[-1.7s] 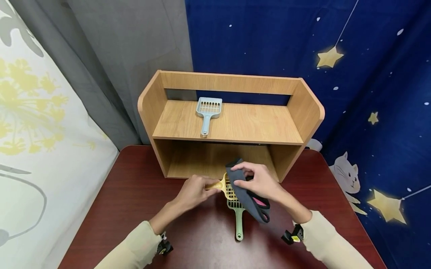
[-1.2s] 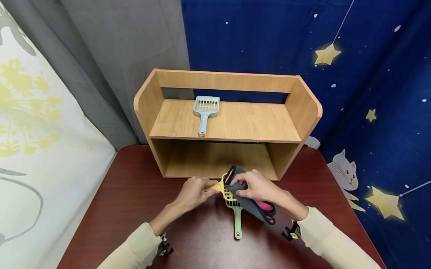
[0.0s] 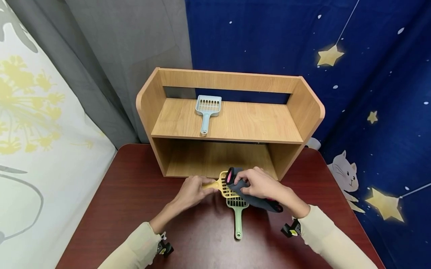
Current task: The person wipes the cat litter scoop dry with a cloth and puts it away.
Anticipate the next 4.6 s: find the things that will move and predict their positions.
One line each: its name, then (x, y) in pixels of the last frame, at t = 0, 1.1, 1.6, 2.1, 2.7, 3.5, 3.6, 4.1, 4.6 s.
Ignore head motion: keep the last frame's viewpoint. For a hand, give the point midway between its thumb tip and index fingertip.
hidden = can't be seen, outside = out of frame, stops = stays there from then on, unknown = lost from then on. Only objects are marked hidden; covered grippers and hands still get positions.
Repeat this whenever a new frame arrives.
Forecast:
yellow litter scoop: (223, 185) (221, 174) (226, 167) (222, 167) (224, 168) (214, 164) (213, 164) (209, 158) (210, 154)
dark gray cloth with pink lining: (253, 193) (257, 188) (234, 197) (243, 185) (244, 187) (262, 182) stops
left hand: (213, 187) (206, 178) (214, 175) (211, 174) (212, 175) (203, 172) (202, 170) (199, 165) (204, 164)
right hand: (235, 188) (258, 175) (233, 185) (244, 172) (244, 173) (268, 168) stops

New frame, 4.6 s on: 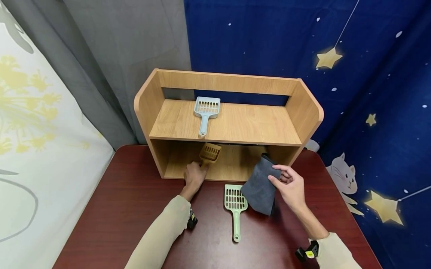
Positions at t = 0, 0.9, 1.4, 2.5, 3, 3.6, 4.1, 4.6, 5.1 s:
dark gray cloth with pink lining: (261, 186) (260, 186) (261, 185) (274, 183) (277, 181) (278, 182) (278, 182) (277, 181) (276, 179)
left hand: (203, 165) (204, 166) (206, 167) (225, 196) (229, 203) (230, 206) (224, 206) (223, 208) (221, 202)
right hand: (268, 172) (266, 173) (268, 172) (279, 171) (284, 169) (284, 170) (284, 170) (284, 169) (278, 169)

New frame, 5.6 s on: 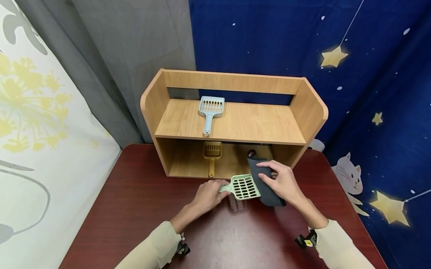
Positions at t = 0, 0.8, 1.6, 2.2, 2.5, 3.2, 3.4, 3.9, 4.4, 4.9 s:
green litter scoop: (240, 188) (237, 186) (236, 184) (239, 183) (240, 182) (245, 193) (247, 195) (245, 196) stops
dark gray cloth with pink lining: (267, 182) (254, 187) (251, 186) (264, 184) (269, 180) (262, 174) (255, 174) (253, 176) (257, 178) (252, 177)
right hand: (254, 171) (242, 181) (238, 175) (256, 171) (266, 165) (262, 165) (253, 169) (254, 172) (255, 173) (251, 173)

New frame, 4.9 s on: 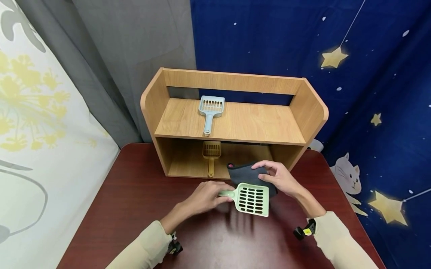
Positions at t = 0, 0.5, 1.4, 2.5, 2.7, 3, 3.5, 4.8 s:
green litter scoop: (246, 198) (239, 189) (242, 184) (243, 183) (243, 183) (241, 183) (233, 180) (233, 166)
dark gray cloth with pink lining: (252, 177) (271, 183) (252, 184) (250, 184) (248, 185) (259, 185) (267, 183) (241, 192)
left hand: (230, 197) (223, 191) (225, 185) (225, 185) (226, 186) (223, 185) (215, 182) (222, 172)
right hand: (252, 173) (270, 168) (257, 166) (254, 165) (252, 166) (260, 165) (272, 165) (238, 182)

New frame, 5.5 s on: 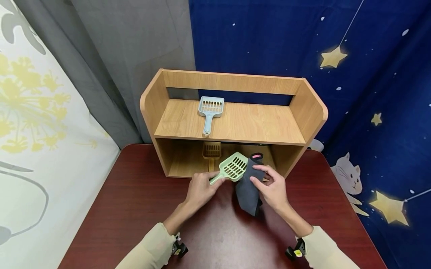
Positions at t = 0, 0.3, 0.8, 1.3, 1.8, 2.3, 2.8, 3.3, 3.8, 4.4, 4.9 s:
green litter scoop: (230, 169) (230, 167) (230, 169) (233, 169) (233, 164) (232, 162) (233, 160) (234, 158) stops
dark gray cloth with pink lining: (249, 186) (240, 192) (248, 189) (268, 186) (287, 191) (307, 190) (315, 188) (320, 186) (311, 193) (285, 192) (281, 196)
left hand: (219, 176) (219, 174) (220, 175) (221, 175) (223, 171) (225, 170) (228, 168) (229, 168) (234, 171) (237, 170) (232, 164)
right hand: (248, 174) (237, 182) (248, 177) (272, 174) (290, 179) (310, 180) (321, 180) (327, 180) (309, 192) (276, 205) (263, 206)

